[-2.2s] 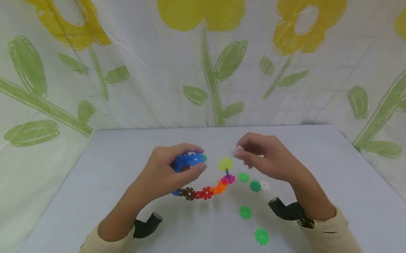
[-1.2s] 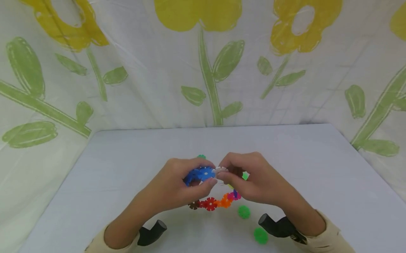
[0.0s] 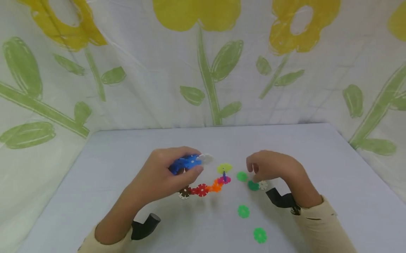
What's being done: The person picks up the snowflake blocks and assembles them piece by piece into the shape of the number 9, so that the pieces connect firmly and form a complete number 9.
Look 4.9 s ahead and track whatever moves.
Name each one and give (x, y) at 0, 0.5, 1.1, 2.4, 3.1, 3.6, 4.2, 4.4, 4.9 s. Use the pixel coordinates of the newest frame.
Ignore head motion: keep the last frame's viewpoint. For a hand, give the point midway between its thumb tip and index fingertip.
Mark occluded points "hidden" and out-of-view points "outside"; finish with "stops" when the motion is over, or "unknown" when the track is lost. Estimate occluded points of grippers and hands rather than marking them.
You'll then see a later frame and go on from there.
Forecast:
multicolored snowflake block assembly: (195, 179) (190, 175) (193, 180) (202, 182) (203, 167) (206, 167) (207, 168) (203, 164) (200, 141)
white snowflake block: (205, 159) (201, 155) (200, 153) (207, 156) (185, 131) (190, 136) (193, 137) (186, 131) (172, 120)
white snowflake block: (263, 186) (250, 175) (228, 158) (218, 160) (198, 133) (203, 136) (206, 137) (199, 132) (179, 116)
left hand: (199, 165) (194, 160) (194, 156) (206, 157) (184, 144) (188, 145) (191, 149) (182, 142) (166, 128)
right hand: (250, 177) (259, 181) (228, 155) (220, 156) (224, 142) (223, 142) (224, 143) (220, 143) (218, 148)

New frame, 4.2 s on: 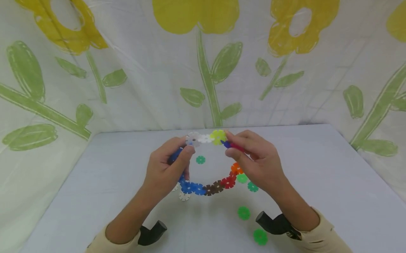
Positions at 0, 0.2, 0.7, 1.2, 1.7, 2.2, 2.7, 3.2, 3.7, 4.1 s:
multicolored snowflake block assembly: (207, 169) (202, 165) (200, 143) (183, 151) (147, 139) (166, 144) (172, 146) (171, 145) (172, 145) (174, 145)
white snowflake block: (192, 138) (186, 133) (172, 122) (157, 148) (117, 154) (125, 152) (133, 150) (141, 148) (143, 147) (146, 148)
white snowflake block: (205, 138) (198, 133) (179, 117) (156, 143) hidden hidden hidden hidden hidden hidden
white snowflake block: (176, 187) (176, 187) (176, 187) (176, 187) (176, 187) hidden hidden hidden (214, 174) (218, 160)
white snowflake block: (184, 196) (184, 196) (184, 196) (184, 196) (184, 196) (195, 199) (204, 201) (212, 204) (220, 179) (228, 192)
left hand: (190, 150) (182, 144) (166, 130) (210, 156) (156, 126) (170, 131) (180, 135) (184, 138) (185, 138) (189, 141)
right hand: (223, 144) (219, 144) (218, 149) (207, 158) (199, 175) (171, 199) (198, 203) (209, 204) (212, 174) (218, 160)

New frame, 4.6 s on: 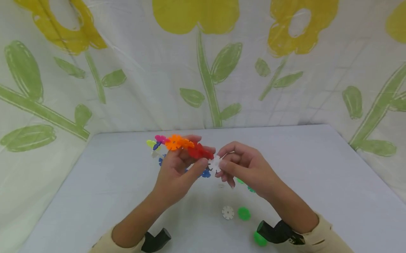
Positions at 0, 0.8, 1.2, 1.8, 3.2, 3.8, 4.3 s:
multicolored snowflake block assembly: (181, 151) (187, 153) (185, 153) (167, 149) (178, 167) (179, 168) (178, 176)
white snowflake block: (156, 155) (160, 154) (161, 153) (137, 162) (151, 184) (151, 186) hidden
white snowflake block: (216, 164) (218, 168) (218, 164) (195, 147) (211, 163) (211, 163) (208, 166)
white snowflake block: (228, 212) (228, 212) (228, 212) (226, 211) (224, 164) stops
left hand: (201, 150) (204, 155) (209, 158) (185, 141) (210, 160) (212, 161) (216, 167)
right hand: (217, 162) (218, 166) (221, 160) (225, 213) (225, 168) (224, 167) (221, 167)

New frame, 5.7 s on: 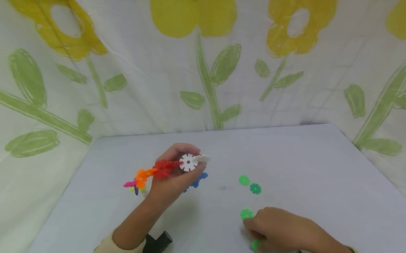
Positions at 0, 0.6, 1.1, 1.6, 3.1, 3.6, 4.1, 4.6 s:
multicolored snowflake block assembly: (164, 174) (169, 178) (174, 182) (175, 181) (183, 185) (184, 185) (186, 187) (185, 176)
white snowflake block: (188, 162) (197, 172) (201, 176) (203, 176) (213, 181) (213, 181) (221, 183) (231, 174)
white snowflake block: (202, 158) (211, 171) (215, 176) (217, 174) (227, 182) (228, 183) (233, 183) (242, 172)
light green snowflake block: (256, 244) (226, 180) (225, 185) (226, 184) (230, 189) (231, 188) (238, 183) (246, 178)
left hand: (198, 159) (206, 167) (211, 173) (208, 173) (218, 180) (218, 181) (218, 183) (213, 174)
right hand: (253, 241) (226, 177) (224, 180) (224, 180) (211, 181) (212, 187) (215, 187) (227, 179)

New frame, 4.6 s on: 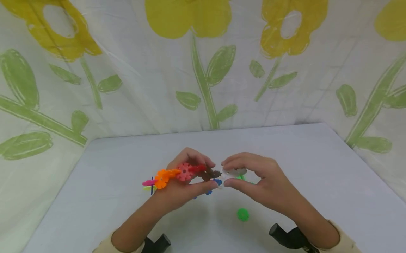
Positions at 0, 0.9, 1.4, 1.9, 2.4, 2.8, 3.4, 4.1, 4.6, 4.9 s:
multicolored snowflake block assembly: (181, 176) (188, 182) (188, 183) (190, 183) (190, 186) (194, 183) (174, 178) (159, 169) (159, 164) (158, 162)
white snowflake block: (227, 174) (224, 173) (224, 172) (223, 175) (220, 178) (219, 169) (197, 159) (173, 148) (174, 152) (176, 153)
white snowflake block: (238, 171) (236, 174) (236, 172) (236, 176) (233, 178) (232, 167) (208, 157) (185, 145) (186, 150) (185, 150)
light green snowflake block: (242, 177) hidden hidden (237, 184) (235, 186) (236, 175) (214, 166) (194, 154) stops
dark green snowflake block: hidden hidden hidden hidden hidden hidden hidden (198, 164) (207, 171) (207, 163)
left hand: (209, 173) (203, 167) (209, 169) (207, 170) (206, 170) (216, 169) (186, 149) (162, 136) (165, 136) (167, 138)
right hand: (223, 178) (219, 176) (218, 173) (215, 176) (214, 176) (216, 169) (215, 173) (195, 165) (202, 174) (201, 166)

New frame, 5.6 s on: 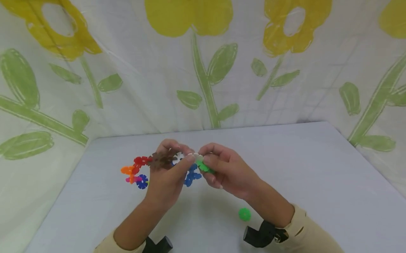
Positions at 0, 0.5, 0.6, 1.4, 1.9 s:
multicolored snowflake block assembly: (161, 169) (161, 174) (162, 175) (152, 175) (146, 176)
white snowflake block: (178, 157) hidden hidden hidden (175, 171)
white snowflake block: (192, 157) (193, 161) (193, 162) (194, 168) (194, 173)
light green snowflake block: (202, 164) (203, 168) (203, 170) (207, 188) (213, 174)
dark green snowflake block: hidden (215, 176) (214, 178) (219, 199) (225, 185)
left hand: (184, 153) (179, 160) (178, 160) unknown
right hand: (199, 160) (202, 162) (202, 163) (207, 176) (214, 169)

